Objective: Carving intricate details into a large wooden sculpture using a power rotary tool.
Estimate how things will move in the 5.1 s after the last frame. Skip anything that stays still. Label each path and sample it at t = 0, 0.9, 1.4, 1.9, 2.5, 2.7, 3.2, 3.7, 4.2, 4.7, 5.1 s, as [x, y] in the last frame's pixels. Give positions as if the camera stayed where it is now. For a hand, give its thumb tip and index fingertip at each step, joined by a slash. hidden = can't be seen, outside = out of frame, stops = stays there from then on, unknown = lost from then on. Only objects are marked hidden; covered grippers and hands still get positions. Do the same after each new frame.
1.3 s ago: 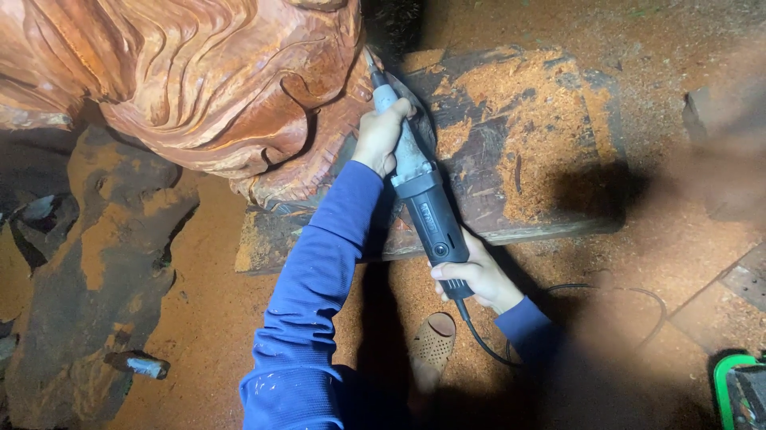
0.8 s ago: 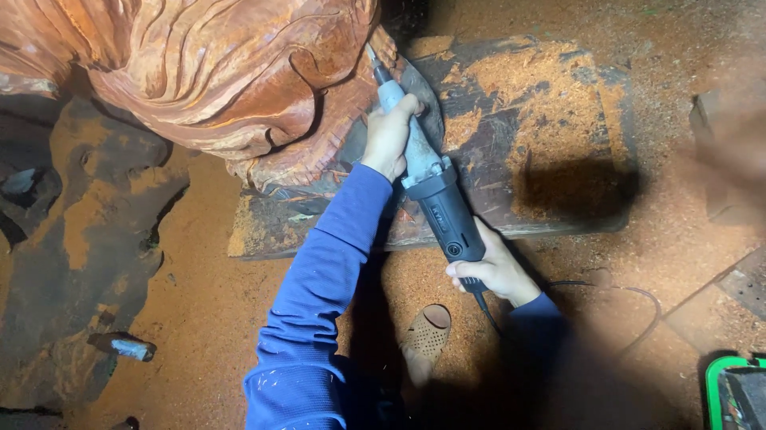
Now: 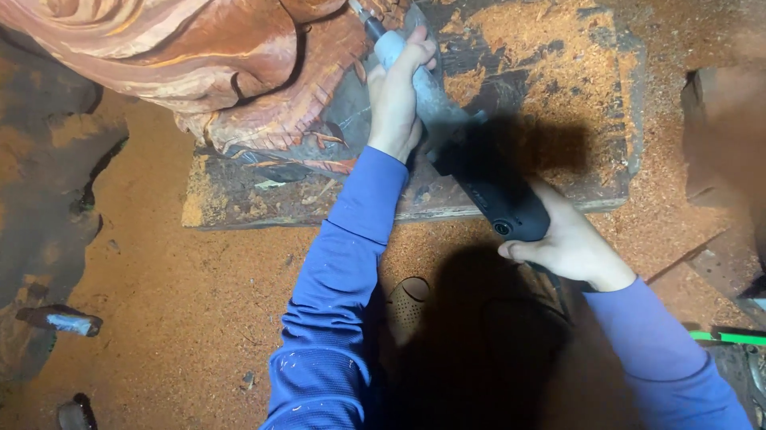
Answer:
grey and black rotary die grinder: [460, 143] [479, 126] [479, 125] [479, 131] [478, 132] [481, 133] [485, 140] [476, 131] [443, 145] [447, 140] [466, 144]
left hand: [429, 49]/[431, 58] [425, 39]/[416, 45] [428, 41]/[426, 35] [430, 41]/[428, 27] [433, 45]/[428, 26] [433, 43]/[426, 26] [460, 48]/[444, 53] [443, 41]/[429, 41] [435, 47]/[425, 48] [434, 46]/[423, 48] [454, 14]/[444, 21]
right hand: [503, 249]/[503, 191] [543, 229]/[532, 153] [541, 231]/[527, 160] [541, 235]/[529, 179] [536, 232]/[522, 173] [534, 231]/[521, 172] [517, 233]/[519, 181] [509, 230]/[513, 181] [463, 242]/[468, 188] [456, 240]/[464, 188] [472, 221]/[492, 159]

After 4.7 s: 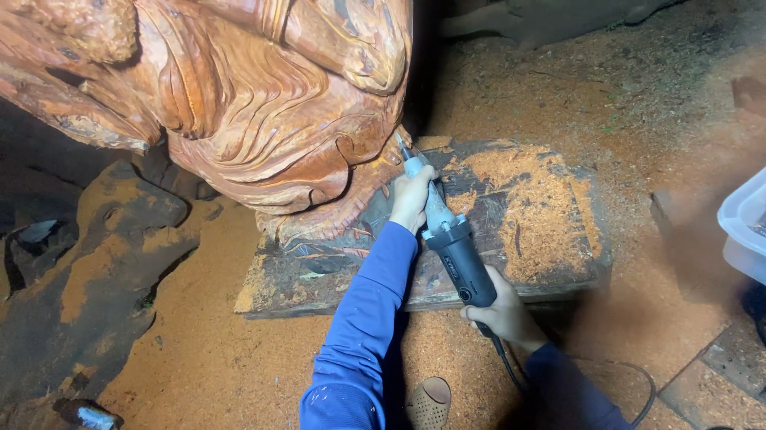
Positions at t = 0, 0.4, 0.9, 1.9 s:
grey and black rotary die grinder: [449, 235] [459, 235] [446, 199] [442, 201]
left hand: [436, 176]/[429, 178] [443, 157]/[438, 161] [422, 135]/[410, 138] [415, 142]/[409, 137]
right hand: [460, 312]/[464, 271] [469, 292]/[482, 247] [465, 270]/[474, 219] [470, 271]/[471, 224]

